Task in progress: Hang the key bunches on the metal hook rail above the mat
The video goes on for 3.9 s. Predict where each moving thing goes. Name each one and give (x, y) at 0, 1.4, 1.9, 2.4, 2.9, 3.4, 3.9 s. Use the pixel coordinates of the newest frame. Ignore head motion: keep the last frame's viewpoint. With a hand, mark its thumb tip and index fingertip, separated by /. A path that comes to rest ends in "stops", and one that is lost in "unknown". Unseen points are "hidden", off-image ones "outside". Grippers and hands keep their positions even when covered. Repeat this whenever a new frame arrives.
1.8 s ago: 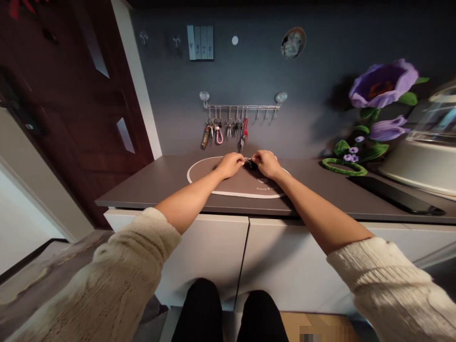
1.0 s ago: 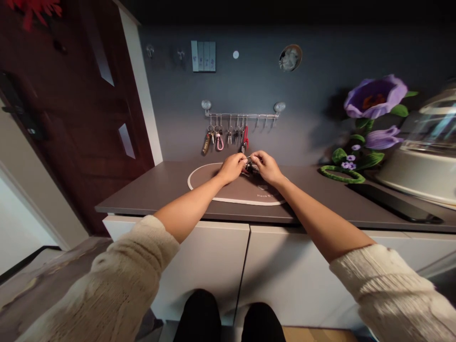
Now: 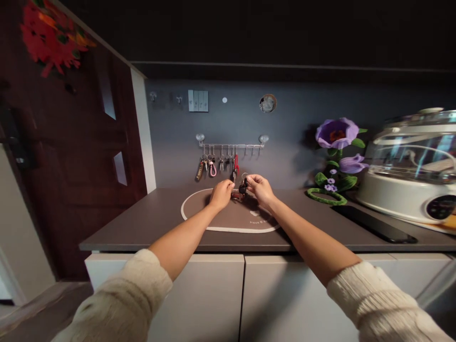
black car key bunch with strap: (243, 187) hidden (244, 168) stops
dark metal key bunch: hidden (246, 196) (246, 196) (246, 196) (244, 192) (245, 187) (241, 184)

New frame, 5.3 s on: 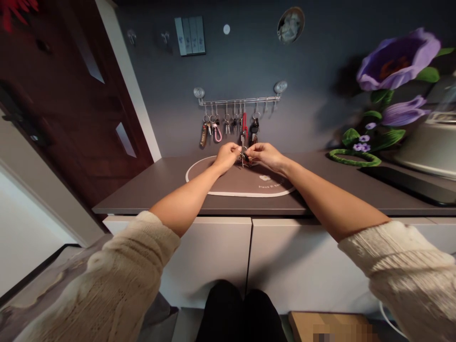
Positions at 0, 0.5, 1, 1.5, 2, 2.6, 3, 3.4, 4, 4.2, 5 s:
dark metal key bunch: (243, 157) (247, 153) (259, 137) (269, 118) (267, 125) stops
key with orange-red tag: (246, 161) (246, 161) (246, 161) (246, 161) (246, 161) (246, 161) (246, 161) (242, 159) (242, 159) (242, 158) (241, 153)
left hand: (240, 148)/(241, 151) (241, 148)/(242, 152) (242, 153)/(243, 158) (242, 154)/(244, 159) (242, 154)/(244, 158) (243, 153)/(245, 158) (237, 152)/(240, 155) (234, 155)/(237, 158) (234, 161)/(240, 157) (235, 162)/(240, 158) (236, 152)/(237, 154)
right hand: (244, 152)/(247, 154) (249, 146)/(253, 148) (260, 131)/(264, 135) (273, 111)/(274, 111) (272, 115)/(271, 116) (271, 123)/(270, 123) (256, 142)/(255, 143) (244, 160)/(247, 160) (242, 165)/(244, 159) (241, 165)/(243, 158) (240, 153)/(245, 151)

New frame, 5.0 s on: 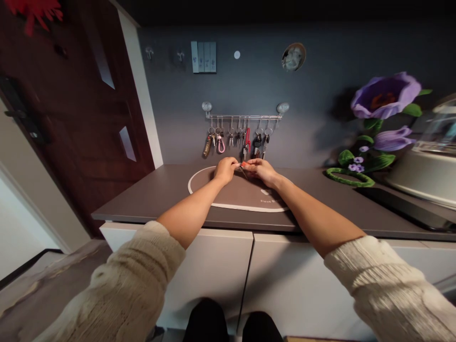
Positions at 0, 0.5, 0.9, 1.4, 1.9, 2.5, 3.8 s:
key with orange-red tag: (244, 166) (242, 168) (242, 165) (245, 165) (262, 157) (280, 135) (275, 141)
right hand: (243, 166)/(247, 165) (244, 165)/(245, 163) (244, 161)/(245, 162) (247, 159)/(249, 161) (264, 147)/(266, 153) (282, 128)/(283, 129) (278, 150)/(279, 148)

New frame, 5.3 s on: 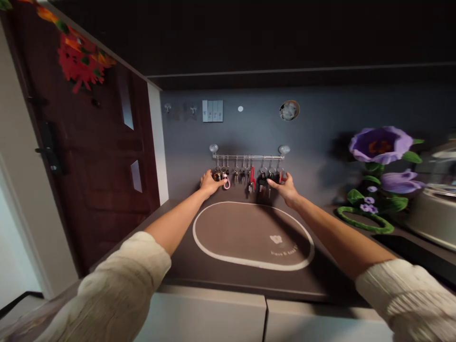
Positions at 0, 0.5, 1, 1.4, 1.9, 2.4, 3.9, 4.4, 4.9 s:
key bunch with brown fob: (215, 177) (223, 173) (218, 167) (224, 154) hidden hidden hidden hidden hidden
key bunch with pink loop: (226, 181) (237, 180) (232, 172) (236, 167) (218, 222) hidden hidden hidden (216, 221)
black car key bunch with strap: (262, 183) (262, 178) (265, 179) (267, 174) (277, 224) stops
dark metal key bunch: (273, 178) (270, 176) (276, 170) (275, 159) hidden hidden hidden hidden hidden
key with orange-red tag: (282, 179) hidden hidden hidden (258, 215) hidden hidden hidden hidden
left hand: (227, 181)/(214, 171) (236, 167)/(228, 169) (227, 162)/(219, 162) (240, 156)/(231, 153) (238, 216)/(234, 205) (241, 226)/(235, 209) (219, 189)/(212, 214) (210, 196)/(208, 220) (225, 187)/(222, 195)
right hand: (267, 180)/(284, 171) (256, 172)/(277, 170) (267, 165)/(282, 162) (265, 159)/(276, 152) (259, 205)/(255, 195) (241, 177)/(247, 176) (263, 189)/(269, 215) (271, 198)/(273, 224) (246, 190)/(244, 197)

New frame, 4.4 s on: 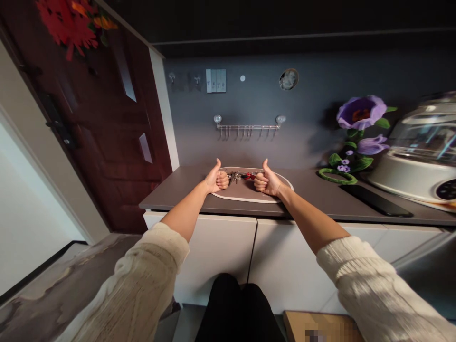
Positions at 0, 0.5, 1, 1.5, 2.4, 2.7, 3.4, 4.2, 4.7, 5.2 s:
left hand: (218, 158)/(217, 177) (229, 152)/(227, 159) (231, 169)/(233, 169) (231, 172)/(236, 173) (230, 169)/(234, 168) (231, 166)/(236, 165) (226, 161)/(233, 159) (234, 162)/(235, 161) (230, 158)/(231, 161) (230, 157)/(232, 160)
right hand: (267, 159)/(267, 178) (246, 154)/(245, 160) (242, 164)/(239, 163) (240, 168)/(235, 167) (240, 169)/(235, 168) (236, 167)/(233, 167) (236, 162)/(237, 163) (239, 157)/(240, 159) (236, 161)/(237, 161) (236, 157)/(238, 160)

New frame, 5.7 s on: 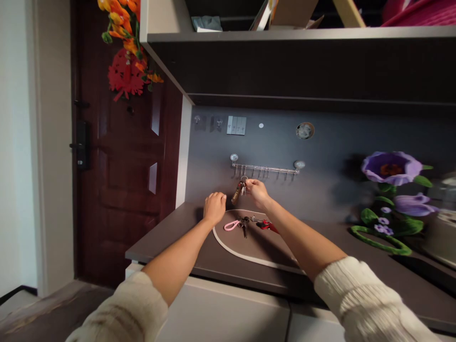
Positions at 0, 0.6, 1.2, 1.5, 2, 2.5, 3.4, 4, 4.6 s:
key bunch with brown fob: (239, 190) (230, 183) (232, 186) stops
key bunch with pink loop: (234, 225) (234, 225) (234, 225) (234, 225) (234, 225) (234, 225) (239, 223) (240, 218) (242, 214)
left hand: (225, 196)/(225, 200) (224, 197)/(224, 201) (225, 197)/(225, 202) (226, 198)/(226, 203) (235, 206)/(234, 209) (240, 220)/(236, 222) (237, 216)/(238, 215) (238, 209)/(239, 208) (240, 209)/(241, 209)
right hand: (243, 180)/(246, 184) (237, 174)/(235, 175) (236, 181)/(236, 180) (239, 185)/(241, 182) (247, 200)/(249, 196) (249, 217)/(248, 216) (246, 216)/(245, 215) (244, 209)/(244, 211) (248, 202)/(248, 205)

